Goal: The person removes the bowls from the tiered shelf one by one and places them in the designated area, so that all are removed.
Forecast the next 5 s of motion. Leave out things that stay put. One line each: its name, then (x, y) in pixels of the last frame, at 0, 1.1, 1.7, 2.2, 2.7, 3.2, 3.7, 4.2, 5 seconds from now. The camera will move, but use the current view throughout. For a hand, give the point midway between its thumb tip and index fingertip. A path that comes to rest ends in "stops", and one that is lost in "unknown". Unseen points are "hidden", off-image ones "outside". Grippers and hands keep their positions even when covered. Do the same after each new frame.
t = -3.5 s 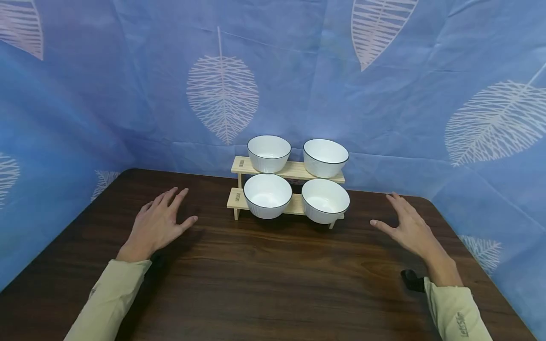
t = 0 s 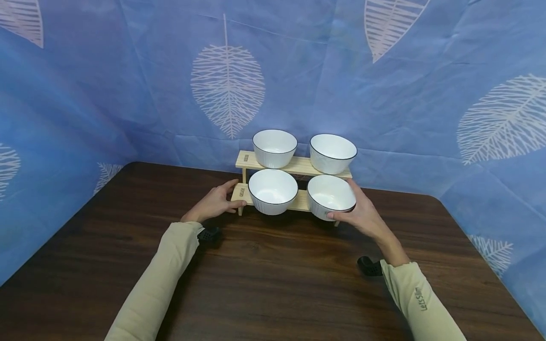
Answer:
white bowl with dark rim: (331, 197) (334, 204) (331, 210) (325, 222) (311, 231) (295, 238) (278, 243) (266, 249) (251, 244)
right hand: (338, 194) (348, 201) (345, 207) (338, 219) (326, 228) (310, 233) (293, 238) (281, 242) (269, 241)

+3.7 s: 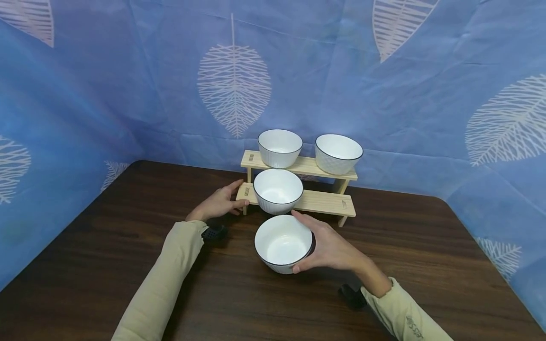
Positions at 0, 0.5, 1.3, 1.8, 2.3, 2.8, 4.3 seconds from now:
white bowl with dark rim: (283, 243) (270, 249) (256, 244) (251, 238) stops
right hand: (298, 238) (286, 243) (274, 241) (280, 240) (302, 221) (309, 200) (286, 188)

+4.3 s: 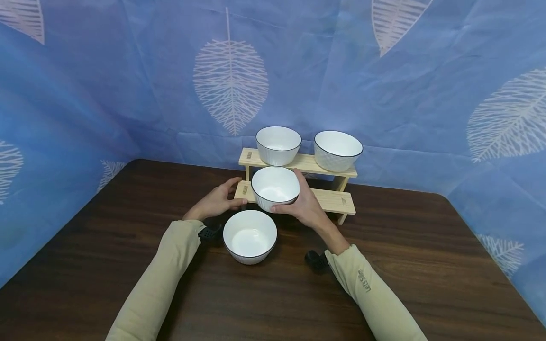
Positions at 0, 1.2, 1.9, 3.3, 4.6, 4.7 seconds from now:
white bowl with dark rim: (276, 189) (297, 197) (309, 207) (309, 231) (304, 245) (303, 244)
right hand: (285, 187) (313, 193) (324, 204) (325, 228) (324, 239) (324, 237)

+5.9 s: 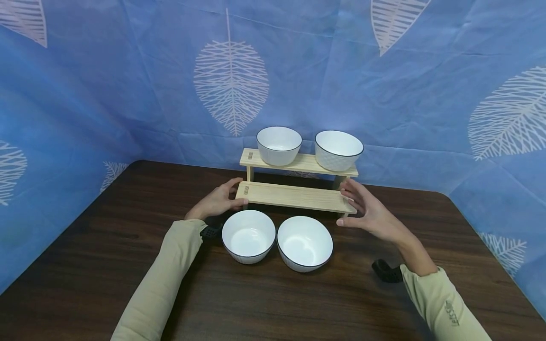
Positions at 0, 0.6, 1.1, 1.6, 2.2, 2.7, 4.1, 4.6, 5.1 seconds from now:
white patterned bowl with dark rim: (339, 151) (339, 151) (339, 151) (339, 151) (339, 151) (339, 151) (339, 151) (344, 151) (352, 156)
right hand: (349, 198) (360, 178) (362, 167) (361, 164) (358, 156) (357, 151) (352, 147) (360, 146) (366, 151)

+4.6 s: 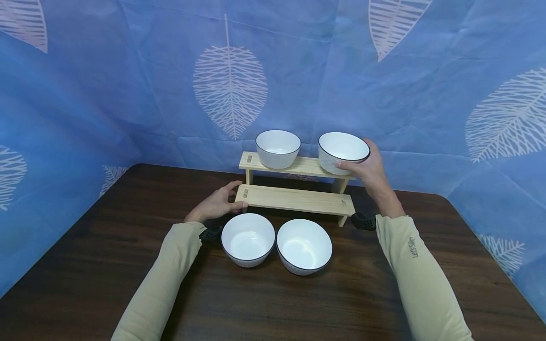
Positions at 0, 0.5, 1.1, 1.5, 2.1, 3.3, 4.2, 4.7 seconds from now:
white patterned bowl with dark rim: (343, 153) (350, 158) (356, 170) (358, 177) (362, 186) (363, 204) (368, 218) (369, 225)
right hand: (358, 149) (365, 154) (371, 166) (374, 174) (380, 181) (380, 199) (385, 213) (385, 220)

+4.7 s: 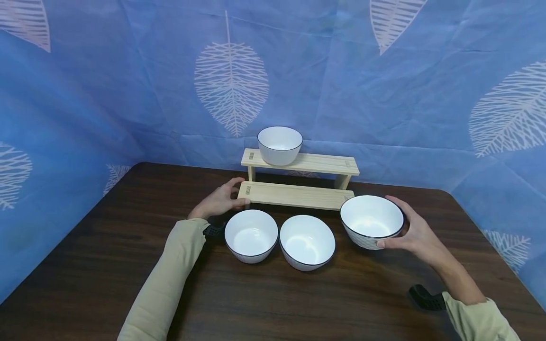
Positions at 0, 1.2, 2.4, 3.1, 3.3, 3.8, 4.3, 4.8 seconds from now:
white patterned bowl with dark rim: (372, 222) (368, 243) (359, 246) stops
right hand: (388, 216) (383, 235) (379, 234) (373, 202) (368, 191) (353, 162) (333, 136) (310, 139)

